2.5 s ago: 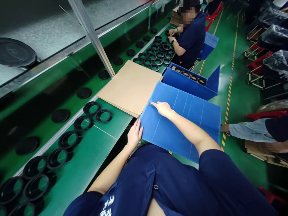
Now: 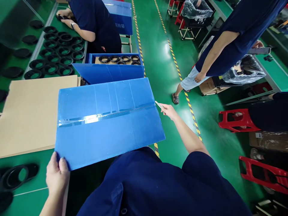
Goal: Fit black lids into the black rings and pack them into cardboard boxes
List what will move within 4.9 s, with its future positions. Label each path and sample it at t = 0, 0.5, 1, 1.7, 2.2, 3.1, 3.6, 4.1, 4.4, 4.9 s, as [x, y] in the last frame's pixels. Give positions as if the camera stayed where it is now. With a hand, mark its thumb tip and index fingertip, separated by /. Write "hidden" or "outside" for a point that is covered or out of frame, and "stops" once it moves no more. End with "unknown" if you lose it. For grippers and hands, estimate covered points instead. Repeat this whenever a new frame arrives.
blue corrugated plastic box: [108, 120] [107, 121] [118, 125] [109, 128] [104, 127] [133, 114] [114, 119] [119, 152] [123, 138] [122, 137]
small white-handled cutter: [159, 105] [167, 116] [120, 100] [72, 112] [58, 100] [54, 152] [50, 152] stops
left hand: [66, 158]/[55, 151] [67, 158]/[57, 151] [68, 147]/[63, 143] [63, 155]/[64, 148] [59, 157]/[60, 152] [45, 155]/[45, 153] [16, 170]/[37, 165] outside/[32, 209] [84, 193]/[83, 178] [106, 165]/[110, 153]
right hand: [162, 109]/[158, 105] [167, 118]/[162, 115] [111, 105]/[114, 105] [54, 121]/[64, 126] [43, 108]/[46, 112] [141, 113]/[147, 111] [179, 122]/[171, 123] [171, 164]/[170, 156] [159, 159]/[156, 150] [142, 87]/[137, 91]

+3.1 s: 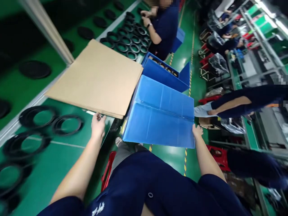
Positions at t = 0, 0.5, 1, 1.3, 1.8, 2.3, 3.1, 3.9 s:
blue corrugated plastic box: [161, 114] [174, 119] [175, 144] [167, 132] [168, 134] [170, 132] [174, 137] [180, 142]
left hand: [105, 114]/[101, 112] [125, 119]/[127, 122] [129, 179]/[117, 155] [130, 162]/[132, 149] [158, 146]/[159, 138] [158, 125]/[151, 127] [129, 114]/[133, 105] [151, 113]/[151, 100]
right hand: [191, 120]/[190, 120] [214, 138]/[205, 136] [200, 165]/[195, 160] [184, 159]/[183, 151] [199, 103]/[196, 104] [186, 103]/[185, 100] [193, 121]/[192, 120] [223, 121]/[219, 116]

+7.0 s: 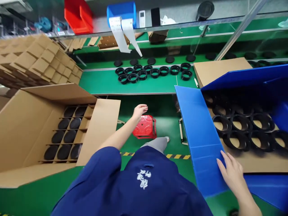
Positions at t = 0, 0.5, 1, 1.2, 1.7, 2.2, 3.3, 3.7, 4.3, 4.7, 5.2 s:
blue corrugated plastic box: [236, 132] [241, 133] [186, 101] [172, 87] [172, 87] hidden hidden hidden hidden hidden hidden
round black lid: [118, 63] [118, 63] [118, 63] [118, 63] [118, 63] [118, 63] [119, 67] [123, 68] [124, 66] [124, 73] [118, 72]
left hand: [147, 108]/[146, 106] [142, 133]/[142, 133] unknown
right hand: [219, 163]/[221, 153] [214, 150]/[218, 140] [178, 100]/[180, 94] [162, 83]/[163, 80] [139, 66]/[139, 66] [119, 64]/[118, 64] [119, 54]/[122, 59] [122, 56]/[121, 61] [124, 50]/[122, 60] [124, 74]/[121, 70] [117, 76]/[116, 68]

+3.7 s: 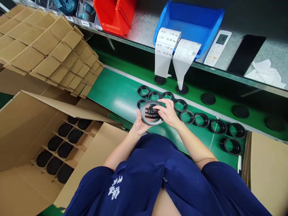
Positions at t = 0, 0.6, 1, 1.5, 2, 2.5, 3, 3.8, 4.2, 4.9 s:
round black lid: [152, 113] [155, 113] [150, 113] [143, 92] [140, 89] stops
round black lid: [160, 79] [160, 79] [160, 79] [160, 79] [160, 79] [154, 79] [135, 101] [145, 114] [145, 114] [147, 112]
left hand: [139, 106]/[153, 106] [140, 104]/[157, 105] [140, 106]/[153, 107] [131, 103]/[135, 104] [128, 106]/[130, 105] [128, 101]/[129, 100] [124, 94]/[133, 91] [133, 105]/[146, 104] [132, 104]/[146, 104] [135, 102]/[150, 103]
right hand: [159, 111]/[153, 108] [167, 106]/[156, 108] [149, 125]/[147, 111] [140, 99]/[143, 86] [132, 91]/[133, 83] [154, 76]/[156, 78] [140, 96]/[141, 95] [152, 110]/[145, 110] [153, 110]/[144, 109] [159, 104]/[147, 107]

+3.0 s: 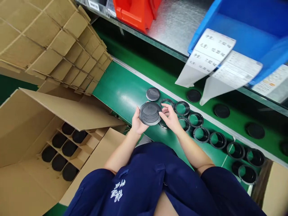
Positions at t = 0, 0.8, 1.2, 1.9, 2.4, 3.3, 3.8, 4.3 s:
round black lid: [150, 113] [162, 133] [162, 134] [166, 133] [170, 137] [154, 113] [150, 111] [148, 107]
round black lid: [194, 95] [194, 95] [194, 95] [194, 95] [194, 95] [194, 95] [194, 95] [185, 91]
left hand: [139, 106]/[149, 102] [151, 126]/[168, 128] [151, 125]/[168, 129] [155, 123]/[171, 126] [159, 127]/[176, 127] [142, 118]/[145, 119] [137, 121]/[138, 120] [141, 112]/[143, 112]
right hand: [160, 113]/[159, 108] [178, 142]/[164, 131] [180, 144]/[164, 132] [188, 138]/[167, 130] [195, 141]/[172, 131] [151, 121]/[153, 106] [141, 113]/[144, 103] [189, 88]/[190, 89]

